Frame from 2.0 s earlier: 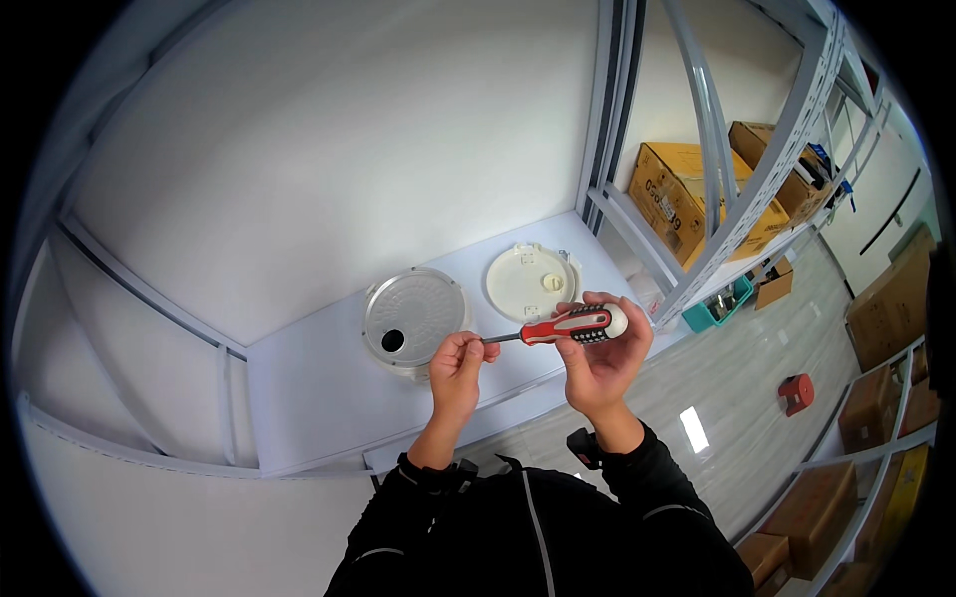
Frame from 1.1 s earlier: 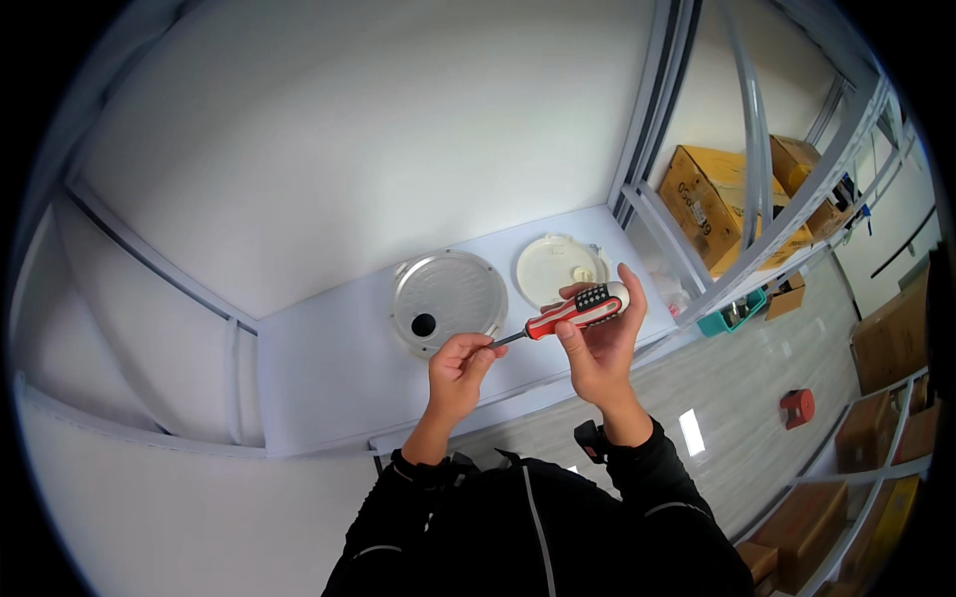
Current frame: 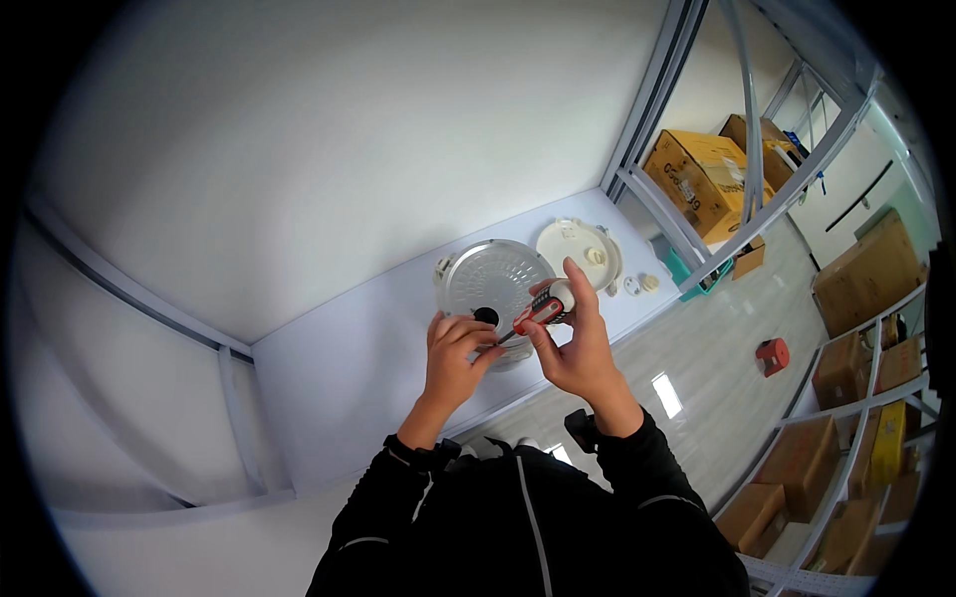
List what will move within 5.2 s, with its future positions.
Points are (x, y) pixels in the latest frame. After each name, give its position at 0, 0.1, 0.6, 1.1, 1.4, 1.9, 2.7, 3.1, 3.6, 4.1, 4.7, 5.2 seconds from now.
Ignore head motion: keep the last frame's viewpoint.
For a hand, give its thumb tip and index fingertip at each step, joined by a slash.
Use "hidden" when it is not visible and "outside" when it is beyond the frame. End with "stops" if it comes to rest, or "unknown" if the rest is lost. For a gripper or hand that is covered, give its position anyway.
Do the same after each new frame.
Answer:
red and white screwdriver: (539, 312) (538, 311) (519, 316) (514, 313) (505, 308) (510, 317) (511, 313) (513, 314) (508, 309) (521, 307) (554, 307) (625, 296)
white cooker with round metal top: (494, 288) (494, 288) (494, 288) (494, 288) (494, 288) (494, 288) (494, 288) (494, 288) (494, 288) (494, 288) (494, 288) (518, 287)
left hand: (499, 351)/(492, 342) (499, 351)/(493, 341) (500, 350)/(497, 338) (499, 349)/(494, 338) (499, 349)/(494, 341) (501, 349)/(495, 340) (500, 348)/(493, 340) (500, 349)/(494, 339) (493, 349)/(495, 337) (502, 349)/(503, 338) (533, 344)/(529, 340) (542, 328)/(526, 316)
right hand: (526, 326)/(561, 259) (522, 326)/(557, 261) (498, 334)/(524, 272) (503, 326)/(510, 267) (487, 326)/(501, 271) (501, 327)/(503, 280) (502, 327)/(511, 273) (503, 325)/(512, 274) (495, 329)/(500, 274) (500, 329)/(517, 264) (541, 320)/(556, 260) (605, 301)/(643, 256)

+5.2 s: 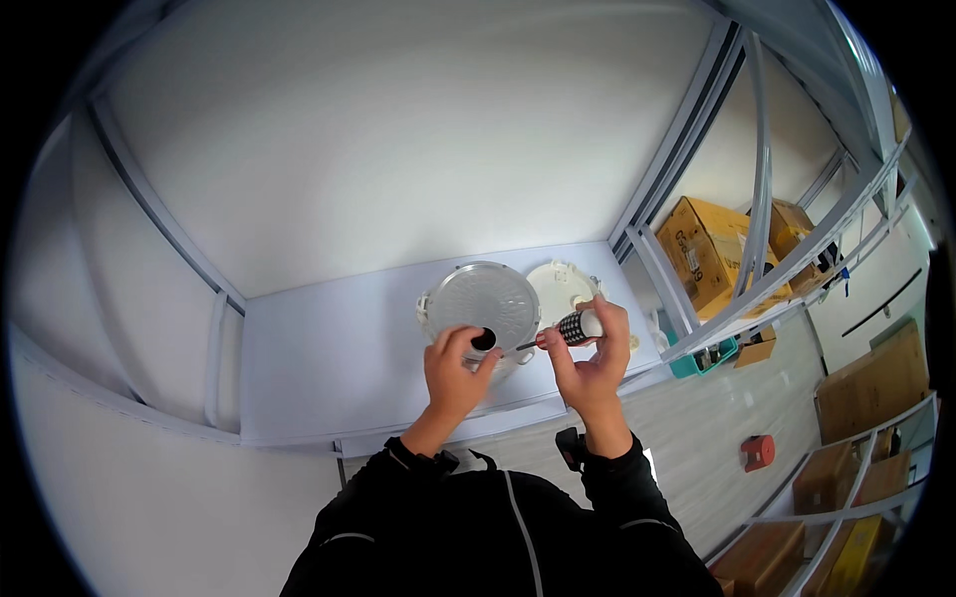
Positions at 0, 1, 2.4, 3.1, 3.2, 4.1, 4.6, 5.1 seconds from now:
red and white screwdriver: (565, 331) (621, 344) (576, 345) (500, 325) (498, 327) (494, 336) (494, 332) (476, 321)
white cooker with round metal top: (482, 309) (480, 310) (483, 313) (466, 302) stops
left hand: (495, 353)/(482, 336) (498, 340)/(498, 335) (479, 370)/(486, 362) (451, 366)/(455, 346) (455, 362)/(459, 338) (460, 357)/(462, 347) stops
right hand: (547, 333)/(589, 295) (610, 350)/(670, 321) (575, 367)/(635, 298) (487, 338)/(554, 283) (484, 339)/(545, 290) (467, 338)/(513, 292) (464, 322)/(516, 284) (455, 314)/(475, 269)

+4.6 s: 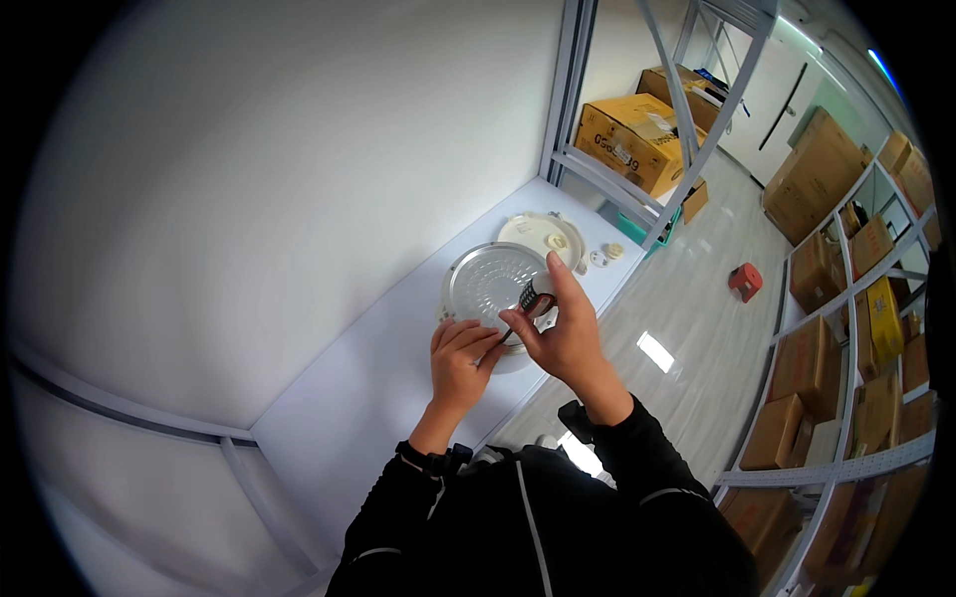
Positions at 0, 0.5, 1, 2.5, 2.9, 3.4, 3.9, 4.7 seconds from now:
red and white screwdriver: (532, 306) (513, 306) (508, 303) (510, 303) (509, 307) (509, 313) (509, 302) (513, 303)
right hand: (508, 312)/(548, 250) (505, 310)/(513, 257) (505, 309)/(510, 250) (503, 318)/(514, 258) (511, 316)/(513, 265) (501, 330)/(514, 275) (497, 324)/(504, 257) (500, 312)/(506, 253)

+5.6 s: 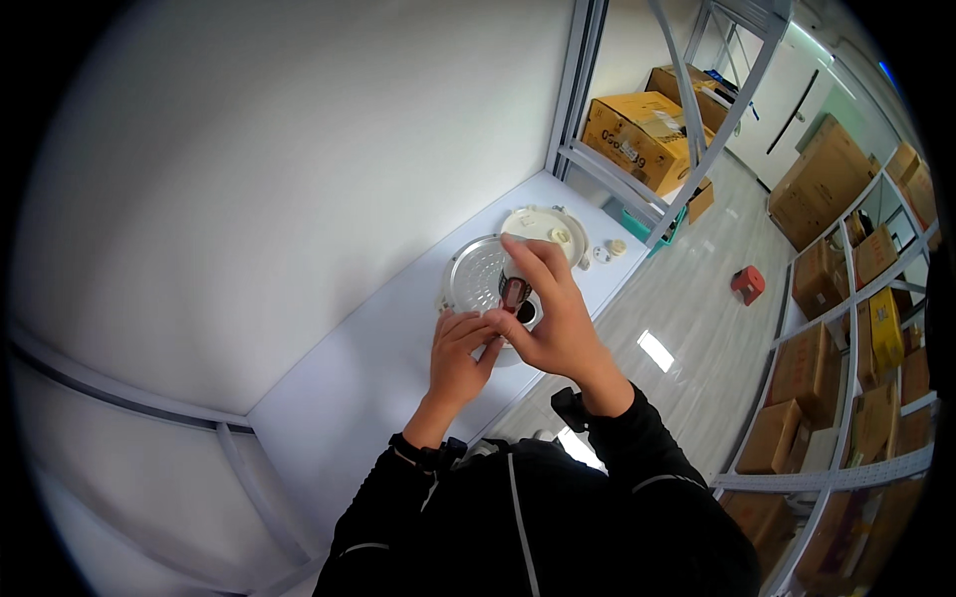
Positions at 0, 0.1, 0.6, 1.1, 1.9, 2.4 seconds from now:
red and white screwdriver: (514, 294) (512, 287) (578, 245) (647, 220) (647, 237) (594, 257)
left hand: (498, 341)/(496, 331) (497, 340)/(496, 330) (494, 343)/(492, 334) (510, 307)/(503, 300) (559, 294)/(553, 280) (561, 278)/(556, 271)
right hand: (501, 299)/(507, 234) (494, 307)/(507, 230) (566, 254)/(623, 197) (635, 230)/(640, 204) (647, 246)/(638, 229) (584, 260)/(585, 245)

